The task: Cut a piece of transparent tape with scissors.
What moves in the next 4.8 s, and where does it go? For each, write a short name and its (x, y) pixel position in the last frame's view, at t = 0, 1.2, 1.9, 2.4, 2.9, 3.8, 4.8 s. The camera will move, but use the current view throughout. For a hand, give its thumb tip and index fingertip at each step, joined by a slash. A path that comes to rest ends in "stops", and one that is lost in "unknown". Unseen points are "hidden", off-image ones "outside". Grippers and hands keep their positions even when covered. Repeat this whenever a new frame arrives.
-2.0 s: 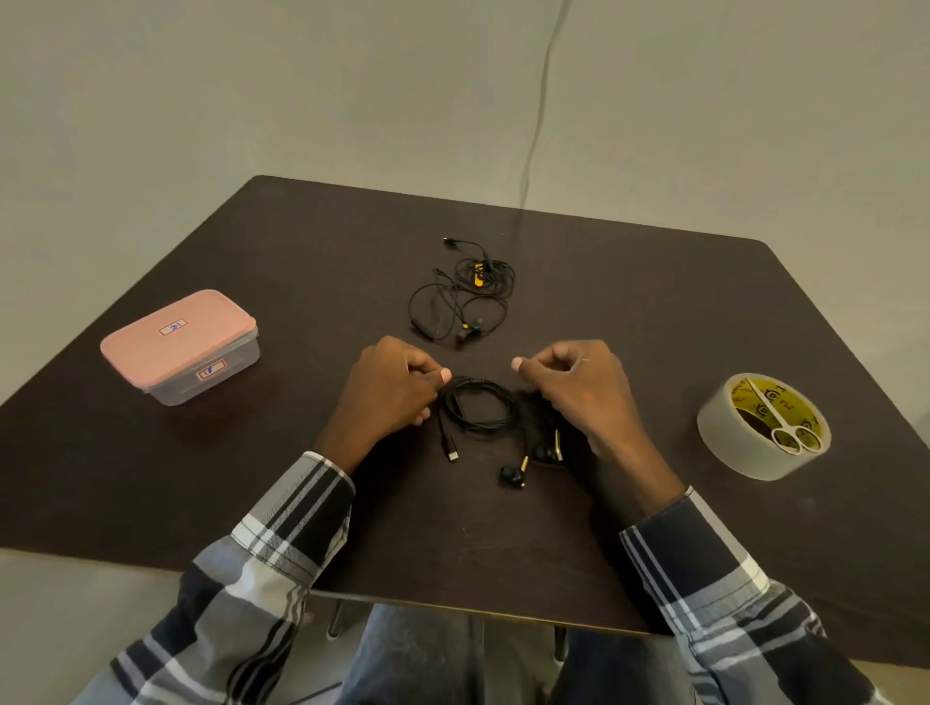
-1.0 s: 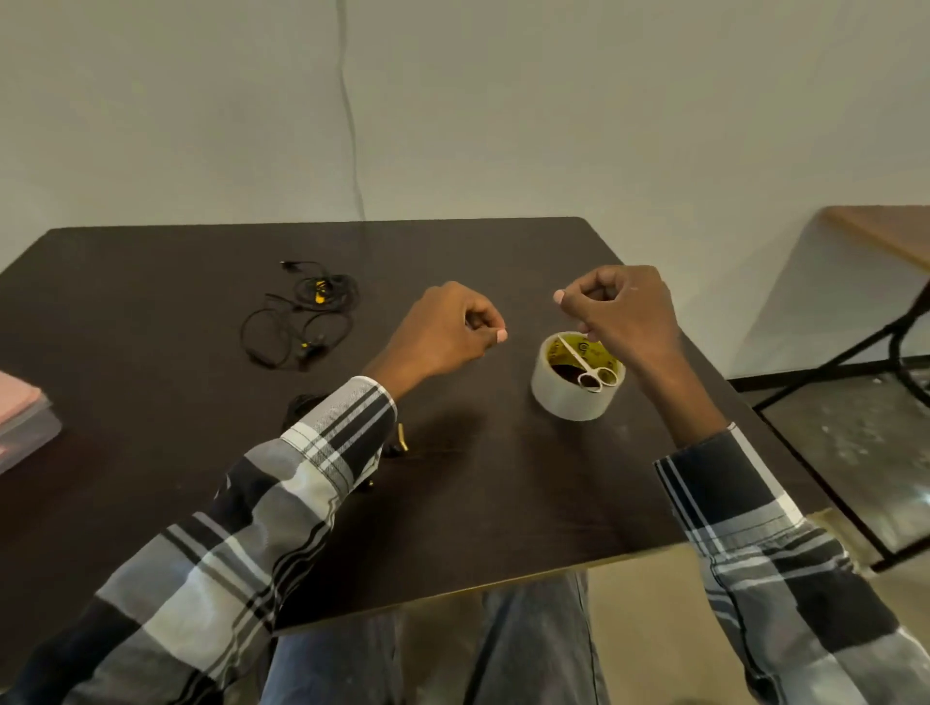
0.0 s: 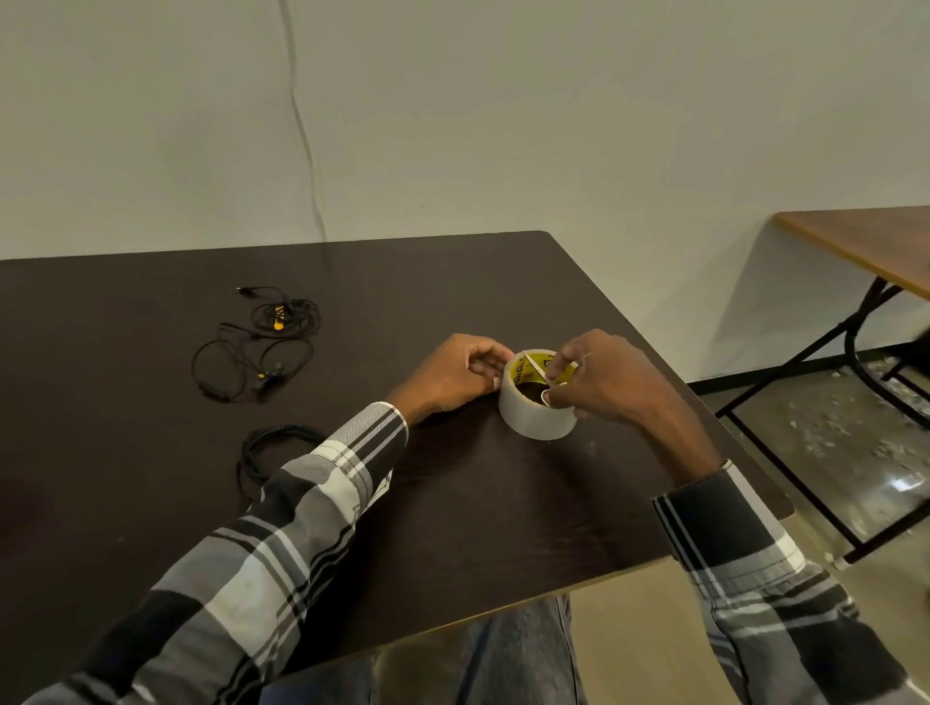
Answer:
transparent tape roll with yellow core: (538, 397) (417, 367) (373, 365) (370, 368) (366, 367) (343, 374) (324, 370)
small metal scissors: (545, 379) (449, 331) (417, 331) (416, 334) (413, 329) (414, 311) (396, 314)
left hand: (499, 382)/(515, 364) (387, 322)/(394, 315) (348, 322)/(353, 330) (345, 324)/(345, 330) (342, 294)/(342, 300) (368, 272)/(351, 271) (348, 281)/(342, 272)
right hand: (542, 395)/(545, 381) (425, 359)/(432, 357) (388, 353)/(394, 352) (386, 351)/(391, 355) (385, 340)/(393, 352) (388, 328)/(412, 322) (386, 348)/(416, 319)

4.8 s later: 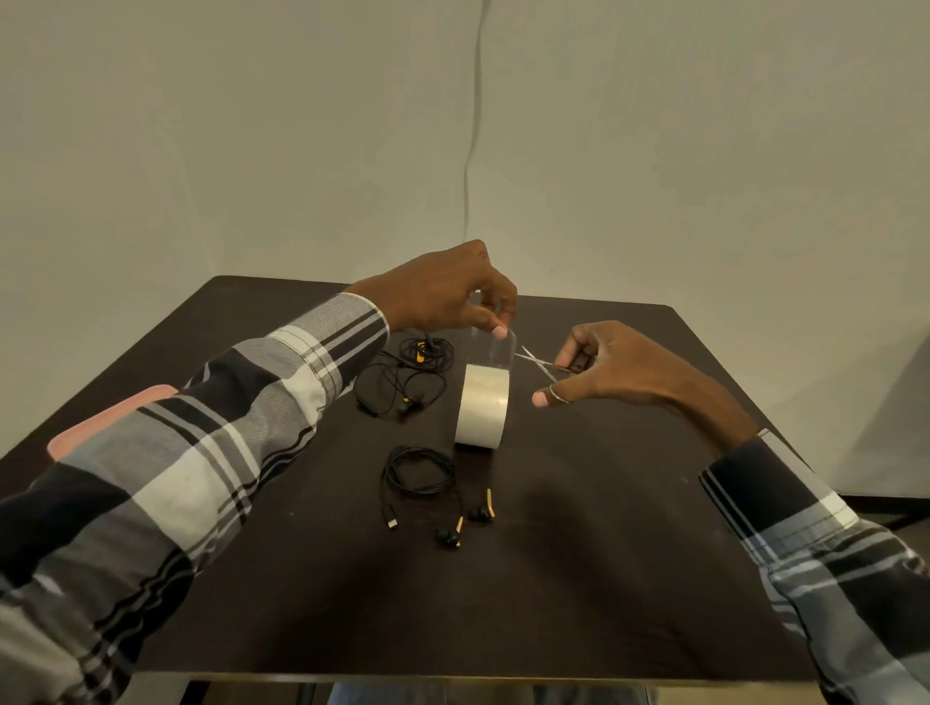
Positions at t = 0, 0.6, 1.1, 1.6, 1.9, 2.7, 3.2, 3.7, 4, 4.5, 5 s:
small metal scissors: (543, 368) (536, 361) (538, 363) (536, 364) (534, 364) (536, 363) (536, 366) (527, 364) (525, 361) (523, 364) (519, 368)
left hand: (509, 334)/(505, 325) (509, 330)/(504, 320) (509, 330)/(506, 321) (513, 333)/(511, 323) (517, 336)/(509, 323) (521, 334)/(515, 326) (521, 334)/(515, 324) (523, 339)/(519, 330) stops
right hand: (537, 397)/(558, 375) (532, 392)/(553, 369) (537, 394)/(555, 370) (535, 397)/(557, 373) (529, 394)/(553, 370) (535, 396)/(557, 371) (530, 393)/(555, 376) (522, 392)/(546, 372) (525, 390)/(545, 373) (523, 397)/(543, 375) (517, 393)/(537, 379)

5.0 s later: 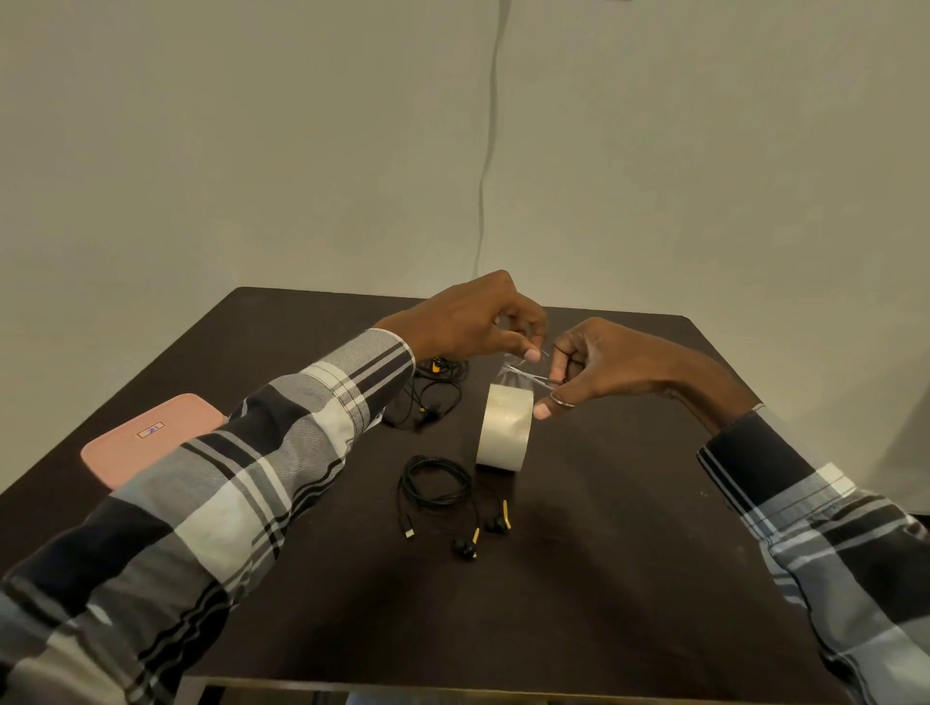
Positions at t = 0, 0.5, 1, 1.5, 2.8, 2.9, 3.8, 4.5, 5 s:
transparent tape roll with yellow core: (504, 427) (500, 423) (502, 423) (512, 418) (612, 459) stops
small metal scissors: (536, 379) (533, 378) (550, 374) (555, 406) (633, 394) (631, 399) (614, 423) (622, 432) (624, 441)
piece of transparent tape: hidden (550, 314) (505, 346) (492, 342) (510, 371) (511, 373) (529, 385) (538, 384) (545, 370)
left hand: (543, 354)/(534, 346) (551, 313)/(542, 312) (520, 410)/(503, 353) (517, 402)/(493, 346) (525, 402)/(508, 368) (527, 403)/(509, 369) (577, 432)/(532, 382) (580, 425)/(541, 380) (533, 379)/(535, 371)
right hand: (535, 404)/(554, 390) (533, 405)/(552, 392) (538, 395)/(565, 390) (525, 421)/(546, 394) (607, 421)/(639, 409) (604, 426)/(636, 419) (602, 433)/(620, 431) (619, 440)/(637, 440) (586, 357)/(589, 365)

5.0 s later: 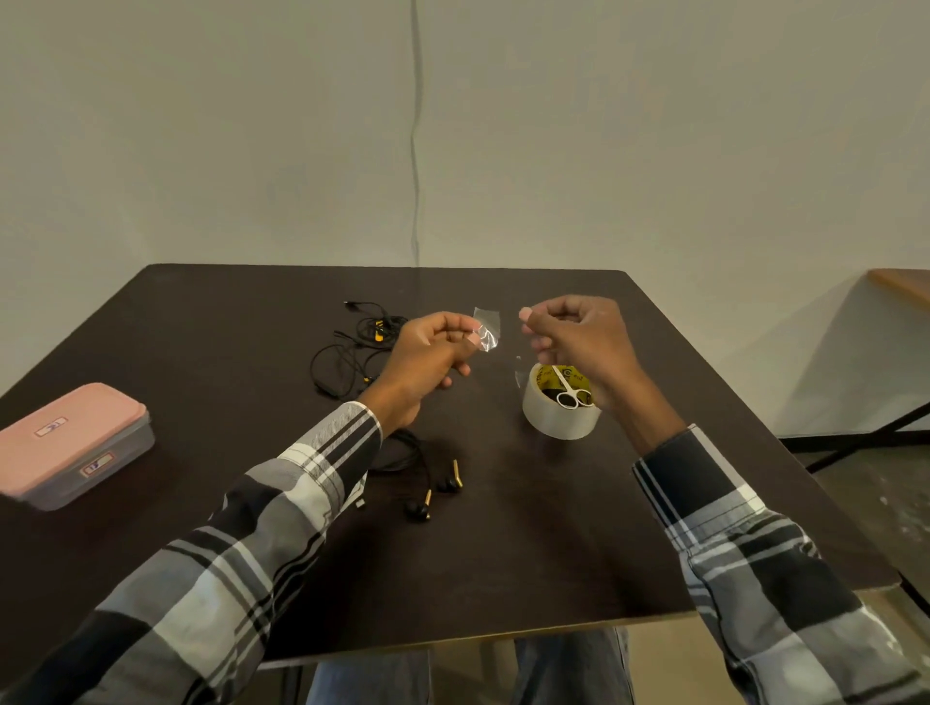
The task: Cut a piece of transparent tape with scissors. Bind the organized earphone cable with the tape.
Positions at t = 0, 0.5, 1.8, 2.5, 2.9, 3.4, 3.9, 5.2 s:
piece of transparent tape: (487, 329) (445, 335) (405, 373) (405, 344) (416, 335) (423, 332) (421, 330) (426, 345)
coiled black and yellow earphones: (398, 456) (398, 456) (385, 430) (396, 389) (406, 386) (414, 388) (414, 384) (420, 391)
left hand: (476, 338)/(477, 330) (432, 344)/(438, 338) (375, 400)/(374, 407) (391, 348)/(392, 354) (402, 347)/(404, 357) (412, 337)/(419, 347) (409, 338)/(414, 347) (417, 349)/(411, 345)
right hand: (526, 312)/(530, 320) (455, 328)/(473, 310) (422, 375)/(434, 352) (414, 356)/(431, 321) (411, 351)/(432, 316) (420, 351)/(441, 306) (423, 350)/(434, 333) (440, 359)/(431, 338)

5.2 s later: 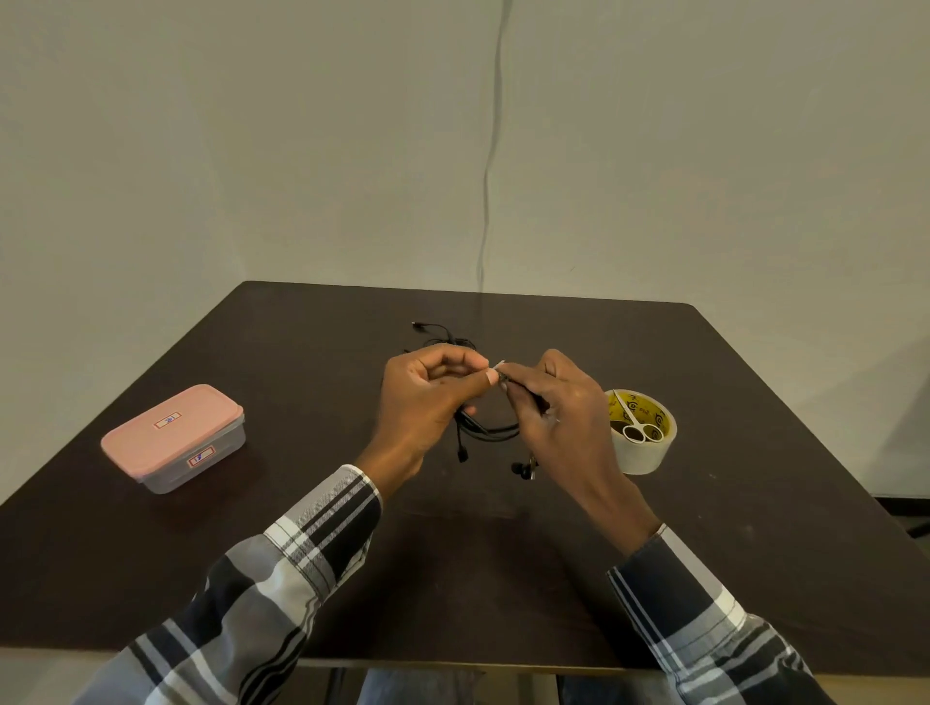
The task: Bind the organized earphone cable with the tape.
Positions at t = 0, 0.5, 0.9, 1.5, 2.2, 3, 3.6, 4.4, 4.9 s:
piece of transparent tape: (498, 369) (497, 392) (498, 387) (500, 376) (502, 382) (496, 389) (469, 377) (460, 450) (456, 452)
coiled black and yellow earphones: (491, 413) (499, 417) (502, 417) (500, 411) (499, 416) (497, 422) (469, 409) (462, 474) (453, 482)
left hand: (491, 372)/(485, 368) (488, 386)/(492, 391) (489, 387)/(494, 385) (490, 382)/(494, 369) (491, 386)/(494, 383) (493, 396)/(498, 387) (462, 383)/(460, 378) (434, 462)/(430, 462) (413, 418)/(408, 425)
right hand: (511, 383)/(503, 362) (502, 391)/(495, 389) (509, 390)/(496, 384) (521, 388)/(505, 372) (506, 388)/(507, 381) (502, 389)/(500, 385) (499, 399)/(502, 390) (486, 453)/(499, 471) (467, 385)/(473, 408)

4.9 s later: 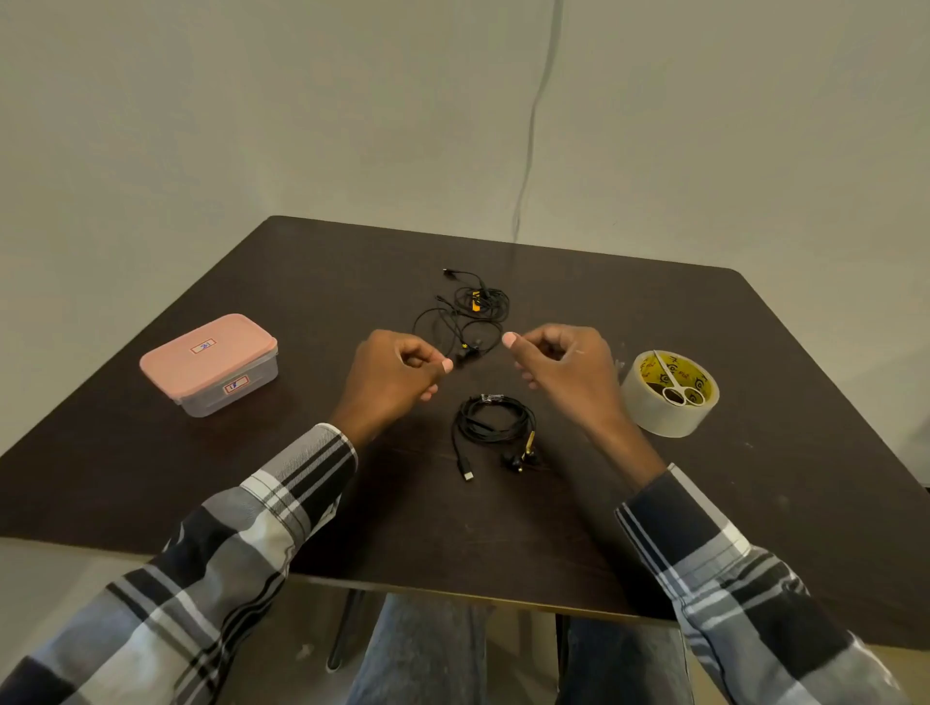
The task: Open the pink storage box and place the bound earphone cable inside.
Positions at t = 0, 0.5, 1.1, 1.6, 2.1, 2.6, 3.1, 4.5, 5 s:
piece of transparent tape: (491, 398) hidden hidden hidden hidden hidden hidden (495, 397) (473, 355)
coiled black and yellow earphones: (493, 423) (493, 423) (493, 423) (493, 423) (493, 423) (493, 423) (493, 423) (494, 423) (476, 382)
clear plastic storage box: (224, 382) (224, 382) (252, 381) (337, 383) (334, 389) (333, 370) (330, 378) (322, 381) (322, 381)
pink box lid: (208, 352) (208, 352) (234, 354) (320, 357) (318, 363) (310, 270) (311, 350) stops
left hand: (447, 362)/(443, 368) (327, 325)/(327, 332) (243, 391)/(170, 335) (321, 392)/(276, 328) (323, 398)/(285, 338) (321, 401)/(280, 341) (317, 401)/(273, 340) (476, 407)/(469, 402) (446, 377)/(444, 367)
right hand: (507, 331)/(511, 356) (335, 325)/(356, 298) (247, 384)/(247, 316) (352, 374)/(336, 340) (342, 377)/(316, 344) (338, 270)/(337, 255) (321, 324)/(323, 324) (513, 411)/(520, 411) (498, 375)/(501, 367)

